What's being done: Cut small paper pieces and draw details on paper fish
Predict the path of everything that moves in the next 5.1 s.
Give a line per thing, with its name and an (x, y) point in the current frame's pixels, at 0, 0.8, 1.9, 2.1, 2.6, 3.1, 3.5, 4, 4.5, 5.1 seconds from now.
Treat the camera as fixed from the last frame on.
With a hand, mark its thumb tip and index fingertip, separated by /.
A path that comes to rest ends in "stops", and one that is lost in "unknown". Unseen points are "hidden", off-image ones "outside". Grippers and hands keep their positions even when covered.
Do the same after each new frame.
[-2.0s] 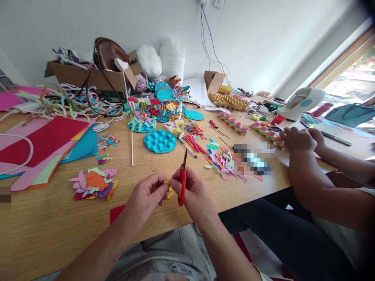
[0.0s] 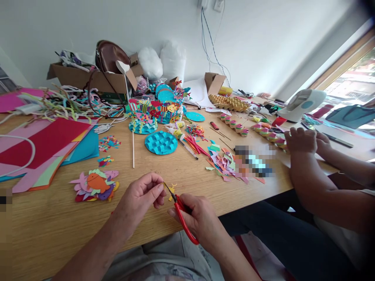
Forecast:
red-handled scissors: (180, 212) (177, 213) (180, 214) (180, 213) (179, 213) (180, 214) (180, 212) (176, 192) (182, 188) (175, 214)
small yellow paper piece: (163, 183) (162, 186) (161, 186) (161, 186) (161, 188) (161, 187) (160, 186) (167, 195) (166, 190) (163, 184)
left hand: (167, 186)/(165, 188) (168, 188)/(164, 192) (165, 187)/(161, 189) (164, 187)/(163, 188) (166, 191)/(163, 198) (165, 189)/(162, 194) (165, 188)/(161, 191) (170, 199)/(167, 204) (168, 191)/(166, 199) (165, 185)/(165, 192)
right hand: (168, 209)/(185, 219) (167, 208)/(178, 215) (168, 209)/(186, 217) (167, 209)/(185, 217) (165, 210)/(181, 217) (168, 210)/(185, 218) (168, 209)/(184, 218) (170, 195)/(171, 197) (169, 190)/(174, 193) (161, 209)/(172, 215)

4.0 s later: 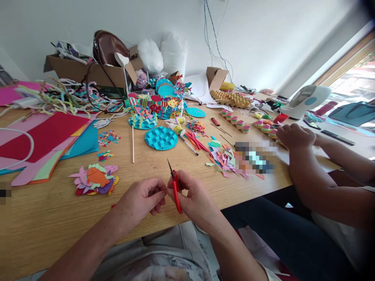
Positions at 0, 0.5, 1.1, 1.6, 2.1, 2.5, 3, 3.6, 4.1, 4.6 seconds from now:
red-handled scissors: (175, 187) (182, 182) (175, 208) (177, 207) (177, 208) (179, 206) (174, 183) (175, 184) (173, 209) (175, 208)
small yellow paper piece: (166, 190) (165, 185) (162, 178) (164, 179) (162, 180) (158, 179) (162, 187) (163, 187) (159, 180) (159, 183)
left hand: (169, 194)/(167, 198) (168, 186)/(166, 193) (165, 180)/(165, 186) (166, 182)/(166, 188) (162, 181)/(163, 186) (160, 180)/(159, 185) (163, 189)/(162, 193) (164, 186)/(161, 194) (160, 181)/(161, 185) (163, 184)/(164, 189)
right hand: (170, 190)/(170, 191) (169, 184)/(174, 187) (160, 203)/(172, 209) (163, 202)/(178, 209) (164, 204)/(182, 211) (165, 204)/(182, 210) (166, 189)/(168, 188) (164, 186)/(169, 188) (161, 204)/(175, 211) (163, 205)/(177, 212)

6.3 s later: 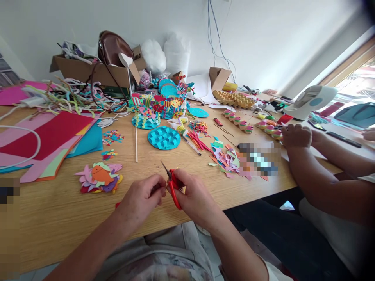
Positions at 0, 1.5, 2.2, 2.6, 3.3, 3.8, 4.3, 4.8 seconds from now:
red-handled scissors: (172, 185) (177, 183) (180, 182) (182, 185) (180, 185) (177, 207) stops
small yellow paper piece: hidden (165, 184) (167, 184) (165, 181) (168, 185) (163, 177) (164, 180) (164, 182)
left hand: (164, 191)/(165, 195) (164, 184)/(166, 189) (166, 187)/(167, 192) (163, 182)/(163, 188) (168, 186)/(170, 193) (165, 179)/(166, 184) (167, 182)/(169, 186) (166, 183)/(168, 188)
right hand: (170, 188)/(174, 191) (169, 185)/(170, 186) (169, 185)/(171, 185) (169, 185)/(174, 188) (169, 185)/(173, 187) (163, 199)/(172, 208) (161, 200)/(173, 209) (163, 201)/(178, 212)

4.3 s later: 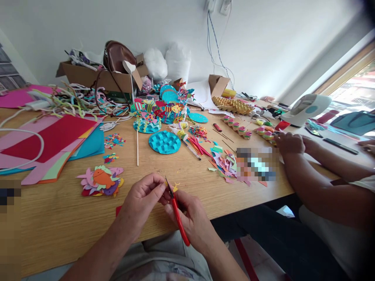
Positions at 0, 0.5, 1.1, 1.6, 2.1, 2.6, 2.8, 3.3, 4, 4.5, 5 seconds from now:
red-handled scissors: (177, 211) (178, 212) (180, 216) (179, 216) (193, 200) (195, 194) (196, 194) (199, 191) (198, 193) (190, 203) (183, 209)
small yellow paper piece: (166, 183) (165, 186) (163, 190) (163, 189) (115, 156) stops
small yellow paper piece: hidden hidden (175, 189) (175, 189) (175, 189) (175, 189) (175, 189) (175, 189) (176, 185) (175, 175) (174, 179)
left hand: (169, 186)/(170, 190) (168, 187)/(169, 192) (167, 191)/(168, 196) (166, 190)/(165, 195) (115, 154)/(112, 159) (111, 155)/(107, 159) (109, 154)/(106, 158) (158, 180)/(162, 184) (172, 187)/(175, 191) (178, 178)/(174, 178) (176, 182)/(173, 181)
right hand: (162, 203)/(173, 213) (164, 205)/(179, 216) (166, 213)/(185, 221) (167, 211)/(180, 218) (185, 193)/(194, 204) (185, 187)/(196, 199) (186, 188)/(196, 199) (187, 187)/(197, 197) (187, 187)/(197, 197) (177, 197)/(185, 202) (171, 204)/(183, 210)

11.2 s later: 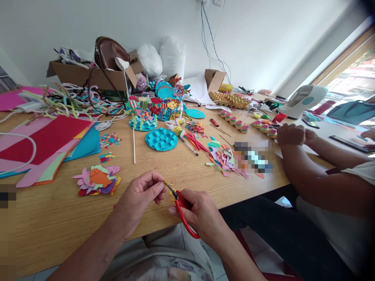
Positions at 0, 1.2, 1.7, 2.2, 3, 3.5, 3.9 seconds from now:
red-handled scissors: (182, 208) (182, 208) (188, 198) (195, 186) (195, 184) (206, 192) (211, 195)
small yellow paper piece: (165, 183) (163, 182) (146, 177) (108, 155) hidden hidden hidden
left hand: (166, 184)/(164, 185) (164, 183)/(162, 187) (148, 175)/(145, 178) (106, 154)/(105, 159) (127, 164)/(131, 168) (165, 233)/(179, 205) (167, 216)/(184, 196)
right hand: (168, 204)/(188, 210) (169, 204)/(188, 212) (177, 193)/(189, 203) (181, 183)/(191, 192) (182, 181)/(192, 191) (206, 191)/(207, 193) (212, 192)/(216, 198)

